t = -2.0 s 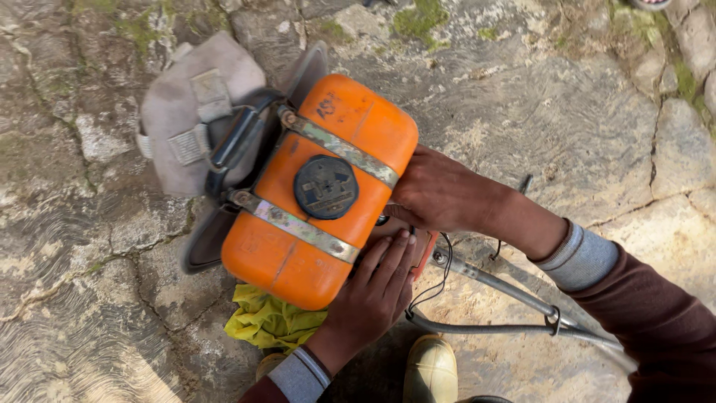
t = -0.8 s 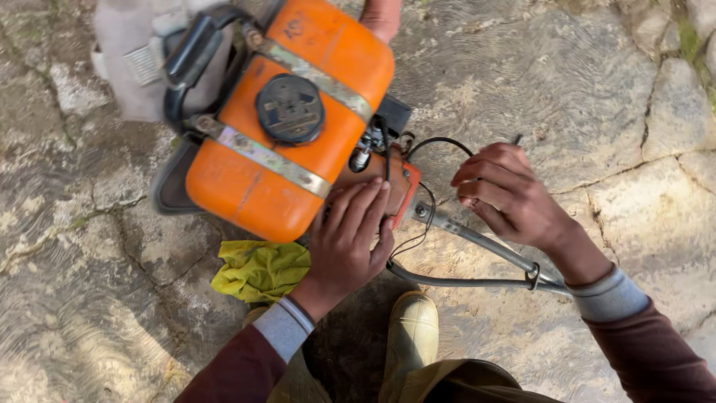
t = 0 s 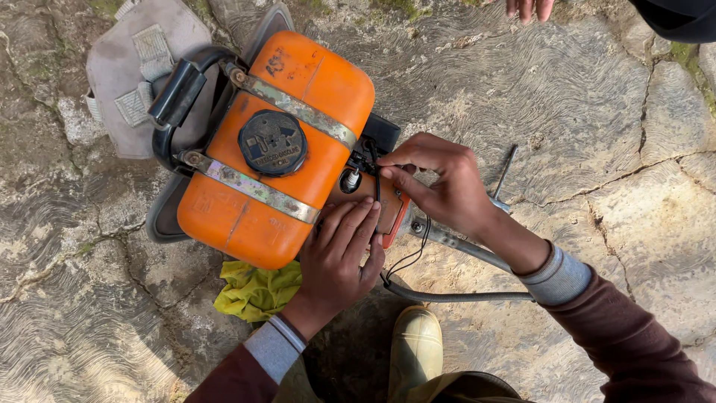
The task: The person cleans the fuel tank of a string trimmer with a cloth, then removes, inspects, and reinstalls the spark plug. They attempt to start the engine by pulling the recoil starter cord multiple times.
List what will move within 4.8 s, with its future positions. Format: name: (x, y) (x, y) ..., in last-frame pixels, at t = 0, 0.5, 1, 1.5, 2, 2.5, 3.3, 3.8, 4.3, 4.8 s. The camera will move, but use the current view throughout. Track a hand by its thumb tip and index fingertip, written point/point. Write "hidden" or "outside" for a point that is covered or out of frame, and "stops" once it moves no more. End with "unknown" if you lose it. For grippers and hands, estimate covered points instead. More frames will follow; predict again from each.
metal T-handle spark plug wrench: (501, 185) (501, 185) (501, 185) (501, 185) (493, 153) (337, 203) (336, 185) (349, 186) (351, 188) (303, 175)
black spark plug wire: (408, 168) (393, 165) (401, 159) (450, 201) stops
left hand: (375, 238)/(373, 205) (369, 225)/(371, 192) (368, 217)/(366, 169) (369, 210)/(355, 159) (370, 204)/(361, 191) (403, 218)/(381, 186) (391, 258)/(390, 221) (395, 253)/(425, 228) (413, 245)/(420, 221) (427, 233)/(413, 222)
right hand: (386, 173)/(381, 165) (375, 175)/(373, 170) (378, 171)/(374, 162) (486, 172)/(485, 155) (532, 157)/(520, 149) (399, 187)/(395, 184) (364, 165)/(367, 156) (362, 173)/(360, 161) (368, 176)/(369, 162) (370, 173)/(353, 152)

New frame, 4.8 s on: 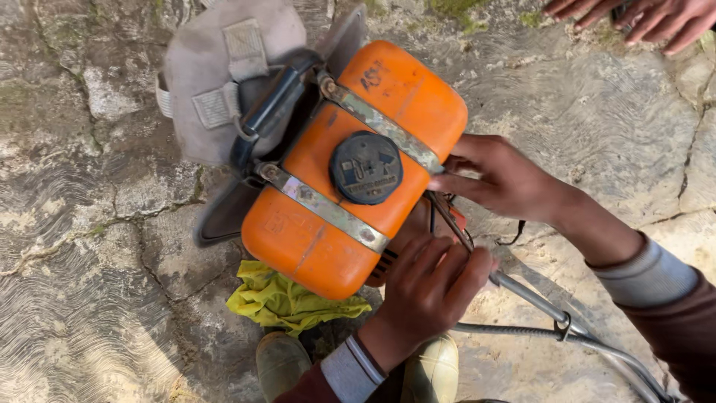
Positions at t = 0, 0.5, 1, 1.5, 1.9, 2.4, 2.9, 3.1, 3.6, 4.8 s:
metal T-handle spark plug wrench: (445, 216) (438, 230) (434, 235) (439, 240) (438, 241) (430, 242) (430, 244) (429, 243) (433, 232) (547, 229)
black spark plug wire: (519, 229) (519, 229) (519, 229) (519, 229) (519, 229) (519, 229) (519, 229) (519, 229) (519, 229) (483, 199)
left hand: (492, 260)/(481, 248) (467, 280)/(474, 256) (465, 270)/(446, 245) (426, 260)/(411, 226) (428, 243)/(422, 222) (426, 233)/(417, 216) (426, 236)/(416, 220) (421, 238)/(407, 217) (416, 242)/(395, 198) (421, 231)/(405, 191)
right hand: (430, 185)/(413, 159) (439, 201)/(415, 180) (431, 222)/(417, 178) (424, 222)/(417, 182) (423, 228)/(416, 184) (417, 216)/(420, 185) (418, 210)/(414, 183) (426, 238)/(410, 194) (426, 179)/(420, 163) (482, 242)/(478, 229)

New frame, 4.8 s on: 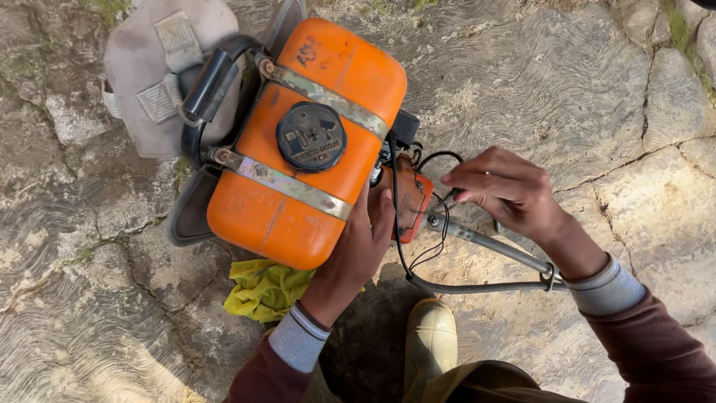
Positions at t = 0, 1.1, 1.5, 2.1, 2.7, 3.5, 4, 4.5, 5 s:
black spark plug wire: (445, 156) (405, 155) (401, 158) (417, 168) (416, 152) (431, 156) (431, 156) (399, 170) (395, 166)
left hand: (391, 195)/(370, 160) (381, 194)/(380, 158) (380, 188)/(374, 158) (377, 194)/(368, 161) (376, 168)/(362, 144) (380, 185)/(366, 150) (373, 189)/(365, 163) (376, 195)/(368, 164) (368, 203)/(362, 173)
right hand: (453, 197)/(447, 186) (417, 170)/(399, 161) (406, 172)/(389, 160) (400, 179)/(386, 168) (429, 172)/(414, 153) (442, 194)/(436, 194) (465, 164)/(459, 161) (379, 161)/(366, 151) (374, 166)/(362, 152)

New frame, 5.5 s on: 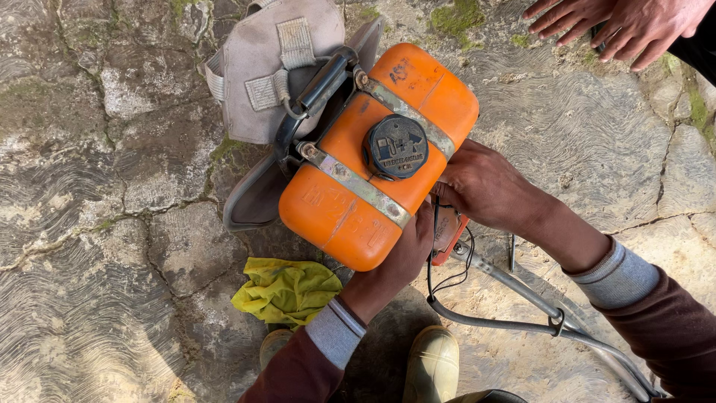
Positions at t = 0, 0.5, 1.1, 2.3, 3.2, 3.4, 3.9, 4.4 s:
black spark plug wire: (443, 193) (447, 185) (452, 175) (454, 184) (448, 179) (446, 187) (454, 182) (449, 187)
left hand: (432, 205)/(430, 197) (420, 226)/(423, 203) (417, 221)/(426, 193) (417, 232)/(429, 197) (418, 226)/(421, 193) (420, 228)/(430, 194) (413, 231)/(427, 197) (417, 226)/(426, 194)

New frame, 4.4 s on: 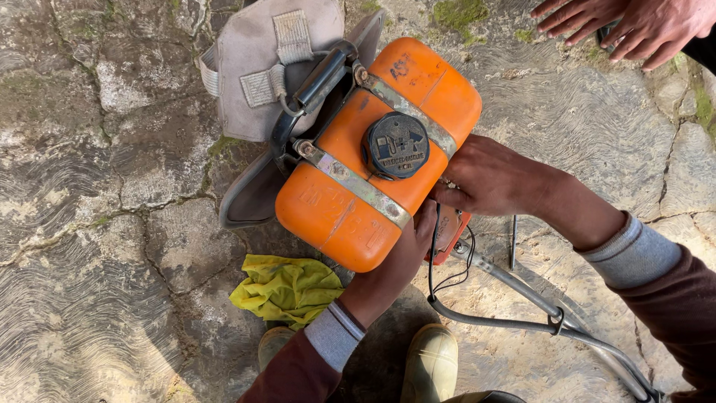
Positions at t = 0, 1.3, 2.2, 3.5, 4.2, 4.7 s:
yellow cloth: (285, 289) (285, 289) (285, 289) (285, 289) (285, 289) (241, 308)
black spark plug wire: (450, 184) (444, 192) (444, 192) (440, 195) (511, 261) (511, 261)
left hand: (416, 223)/(426, 191) (411, 239)/(427, 202) (412, 235)/(428, 199) (426, 231)/(422, 198) (365, 303)/(377, 279) (279, 291)/(271, 273)
right hand: (434, 197)/(424, 180) (456, 186)/(427, 181) (455, 188)/(440, 186) (437, 191)/(427, 185) (520, 216)/(533, 190) (566, 227)/(562, 217)

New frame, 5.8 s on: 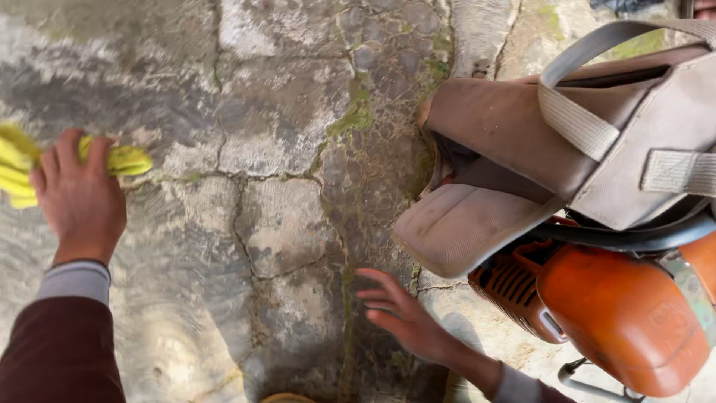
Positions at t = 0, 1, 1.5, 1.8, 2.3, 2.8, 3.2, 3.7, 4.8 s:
yellow cloth: (56, 166) (86, 112) stops
black recoil starter cord handle: hidden hidden (426, 320) (425, 382) (422, 346) (465, 294) (467, 273) (489, 266) hidden
left hand: (114, 177)/(112, 148) (561, 289)/outside (590, 335)/(704, 331) (654, 339)/outside (616, 330)/(667, 313) (612, 377)/(670, 374) (560, 297)/(690, 229) (585, 218)/(634, 192) (584, 192)/(639, 146)
right hand: (369, 311)/(360, 269) (380, 276)/(407, 260) (436, 303)/(448, 298) (431, 372)/(426, 366) (433, 347)/(427, 331) (476, 295)/(472, 282) (474, 280)/(461, 266) (515, 270)/(491, 248) (534, 266)/(544, 299)

